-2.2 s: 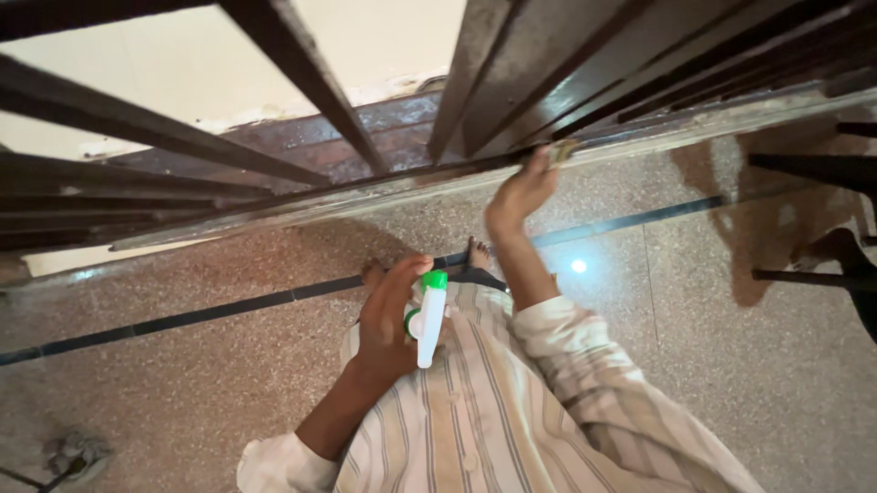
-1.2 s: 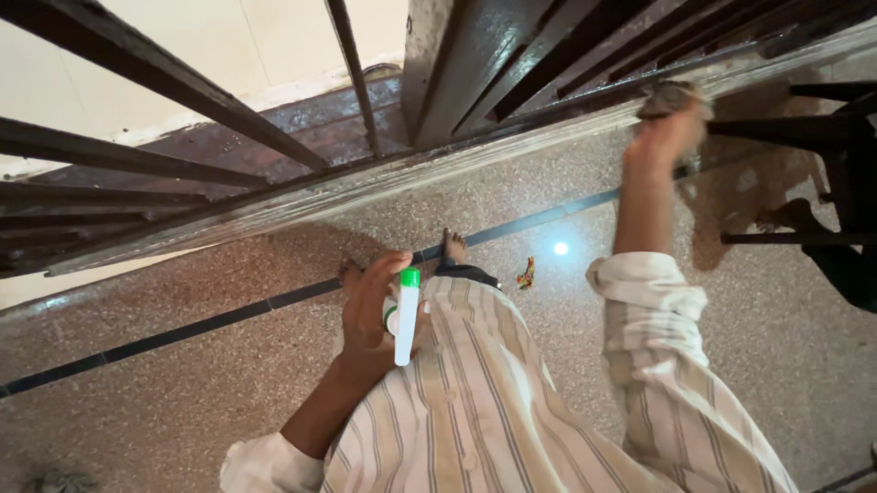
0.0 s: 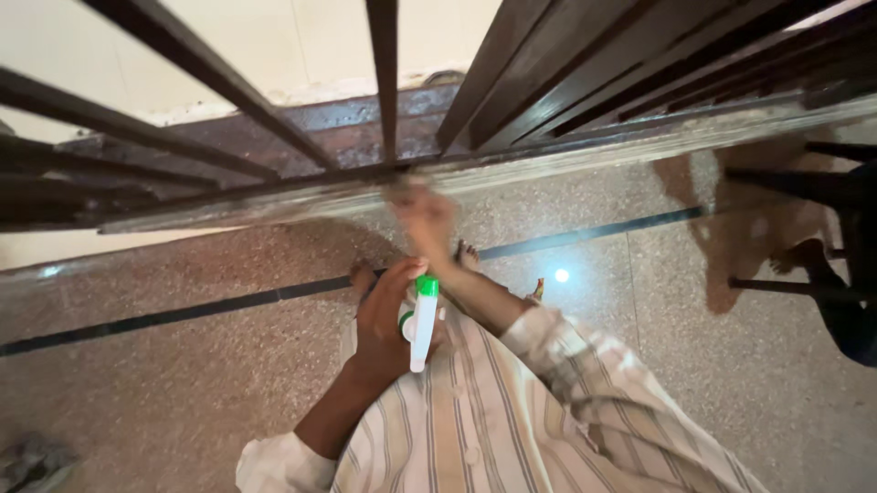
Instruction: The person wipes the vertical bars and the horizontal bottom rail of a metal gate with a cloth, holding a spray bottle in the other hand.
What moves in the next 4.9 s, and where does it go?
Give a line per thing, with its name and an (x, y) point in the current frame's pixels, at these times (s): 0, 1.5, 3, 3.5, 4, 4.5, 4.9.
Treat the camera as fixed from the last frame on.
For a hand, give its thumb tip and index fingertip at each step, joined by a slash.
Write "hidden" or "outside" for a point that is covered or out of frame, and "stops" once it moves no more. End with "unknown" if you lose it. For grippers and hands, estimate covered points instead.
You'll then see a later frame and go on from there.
spray bottle with white and green trigger head: (421, 326) (412, 361) (410, 288) (400, 257) (411, 246) (340, 296) (338, 325)
small multicoloured cleaning cloth: (406, 186) (390, 198) (492, 180) (494, 187) (524, 179) (410, 197) (323, 219)
left hand: (441, 309)/(418, 267) (431, 348)/(409, 301) (429, 287)/(405, 244) (415, 262)/(395, 228) (421, 258)/(400, 226) (356, 292)/(330, 270) (360, 313)/(328, 283)
right hand: (423, 186)/(415, 188) (393, 239)/(386, 204) (496, 185)/(497, 180) (495, 195)/(501, 179) (519, 181)/(532, 174) (412, 215)/(403, 206) (343, 236)/(317, 219)

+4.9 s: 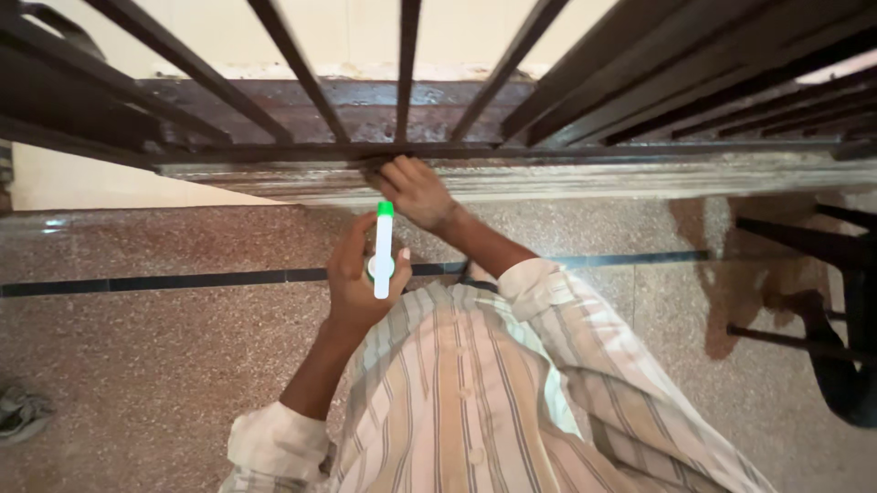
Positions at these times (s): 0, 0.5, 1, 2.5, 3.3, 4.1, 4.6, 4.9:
spray bottle with white and green trigger head: (382, 257) (424, 251) (419, 264) (478, 280) (460, 265) (479, 260) (467, 263) (435, 246)
small multicoloured cleaning cloth: (377, 170) (575, 173) (385, 146) (642, 158) (528, 162) (569, 179) (532, 95) (507, 162)
left hand: (404, 251)/(382, 214) (440, 257)/(430, 212) (439, 263)/(424, 218) (490, 287)/(487, 232) (474, 271)/(467, 219) (490, 265)/(487, 213) (479, 263)/(474, 213) (462, 242)/(445, 193)
right hand: (391, 190)/(372, 168) (564, 178)/(563, 170) (396, 163)/(383, 150) (637, 174)/(644, 164) (523, 178)/(536, 158) (588, 178)/(578, 169) (516, 158)/(535, 102) (516, 193)/(530, 138)

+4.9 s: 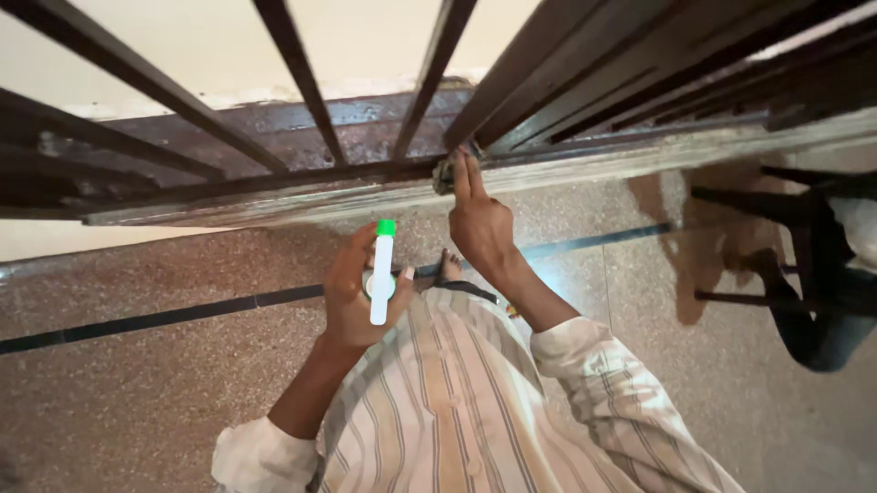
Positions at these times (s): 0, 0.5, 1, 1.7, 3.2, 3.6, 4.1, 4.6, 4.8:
spray bottle with white and green trigger head: (381, 278) (386, 277) (392, 270) (349, 265) (376, 283) (380, 282) (389, 286) (373, 294) (350, 256)
small multicoloured cleaning cloth: (448, 173) (455, 151) (447, 116) (439, 151) (463, 161) (474, 167) (366, 194) (321, 176) (307, 188)
left hand: (409, 268)/(384, 222) (413, 270)/(391, 225) (416, 266)/(403, 221) (381, 259)/(359, 212) (404, 278)/(384, 232) (403, 279)/(380, 232) (410, 280)/(388, 236) (390, 285)/(361, 245) (373, 257)/(343, 223)
right hand: (461, 202)/(466, 146) (456, 170)/(462, 129) (449, 169)/(454, 119) (457, 184)/(447, 131) (466, 195)/(450, 146) (474, 203)/(459, 159) (397, 209)/(360, 202) (350, 196)/(313, 182) (339, 196)/(303, 194)

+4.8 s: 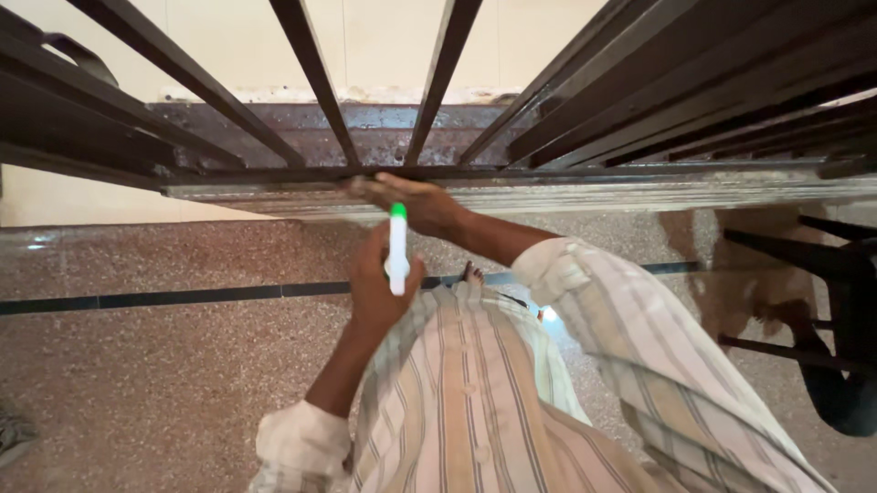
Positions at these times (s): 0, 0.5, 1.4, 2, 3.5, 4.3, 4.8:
spray bottle with white and green trigger head: (397, 256) (406, 272) (325, 303) (319, 303) (438, 299) (463, 270) (431, 261)
small multicoloured cleaning cloth: (360, 188) (439, 140) (249, 111) (247, 106) (419, 170) (505, 163) (485, 197)
left hand: (419, 261)/(396, 225) (419, 280)/(400, 236) (350, 296)/(322, 249) (347, 297)/(323, 246) (452, 304)/(446, 250) (481, 273)/(471, 230) (449, 267)/(435, 222)
right hand: (388, 199)/(357, 193) (413, 200)/(418, 163) (245, 177)/(236, 120) (240, 168)/(236, 110) (446, 195)/(426, 158) (506, 187)/(509, 156) (511, 195)/(496, 199)

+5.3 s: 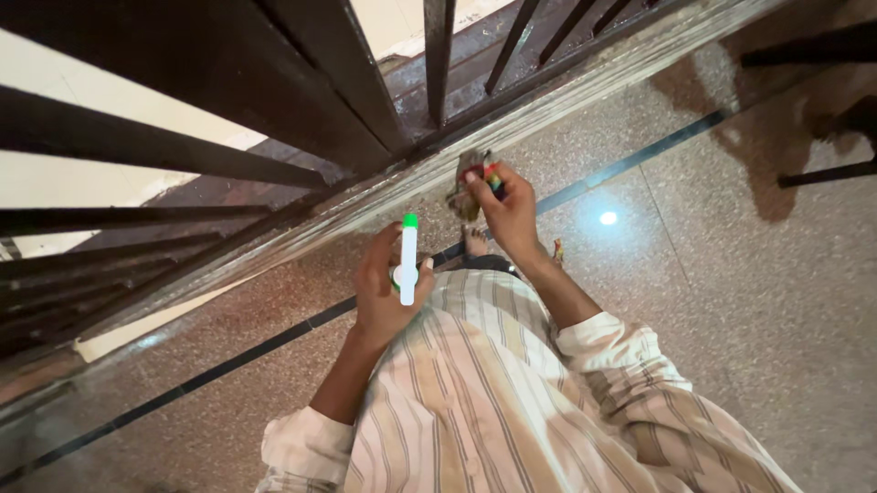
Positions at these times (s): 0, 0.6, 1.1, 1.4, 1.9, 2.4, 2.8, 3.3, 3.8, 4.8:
spray bottle with white and green trigger head: (407, 266) (395, 270) (393, 274) (390, 274) (404, 271) (406, 277) (411, 277) (404, 279) (387, 284) (369, 281)
small multicoloured cleaning cloth: (473, 185) (406, 109) (418, 104) (429, 122) (419, 102) (418, 86) (446, 108) (441, 116) (362, 184) (380, 165)
left hand: (427, 263)/(398, 226) (416, 270)/(395, 228) (410, 273)/(390, 230) (413, 272)/(392, 230) (422, 273)/(405, 229) (424, 276)/(402, 233) (427, 280)/(404, 234) (421, 278)/(395, 237) (407, 285)/(381, 237) (393, 282)/(371, 235)
right hand: (472, 179)/(477, 172) (417, 171)/(399, 111) (423, 156)/(405, 123) (438, 182)/(418, 132) (431, 168)/(406, 116) (428, 154)/(401, 103) (446, 160)/(421, 111) (434, 155)/(423, 129) (377, 206)/(352, 188) (377, 210)/(360, 182)

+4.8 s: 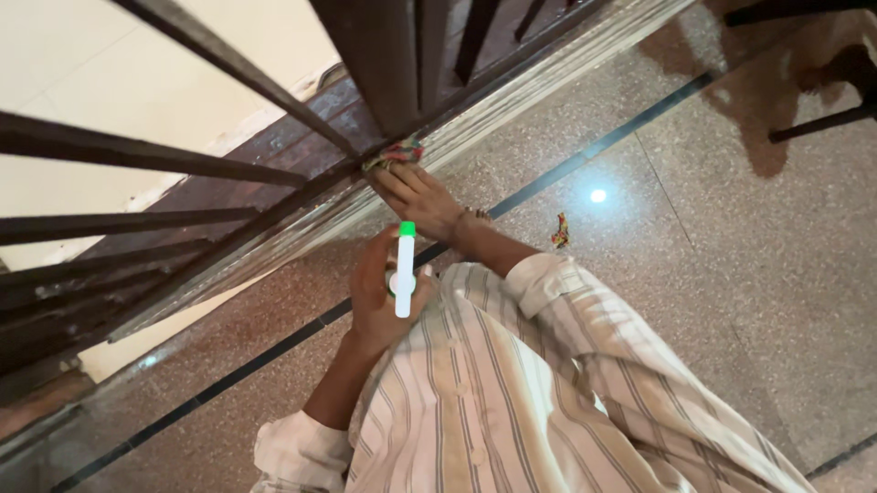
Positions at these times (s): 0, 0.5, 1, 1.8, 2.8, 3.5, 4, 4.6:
spray bottle with white and green trigger head: (403, 275) (407, 283) (415, 273) (426, 269) (431, 266) (534, 127) (564, 108) (596, 105)
small multicoloured cleaning cloth: (395, 156) (531, 81) (377, 196) (420, 154) (598, 31) (701, 5) (614, 96) (682, 38)
left hand: (427, 274)/(401, 227) (429, 277)/(398, 237) (437, 263)/(399, 223) (446, 259)/(411, 219) (451, 259)/(422, 216) (544, 155)/(520, 104) (573, 127)/(550, 80) (603, 125)/(579, 84)
right hand: (395, 203)/(375, 175) (520, 105)/(514, 95) (388, 221)/(370, 205) (418, 168)/(410, 161) (589, 44)/(579, 40) (678, 25)/(667, 15) (611, 114)/(607, 99) (675, 60)/(674, 42)

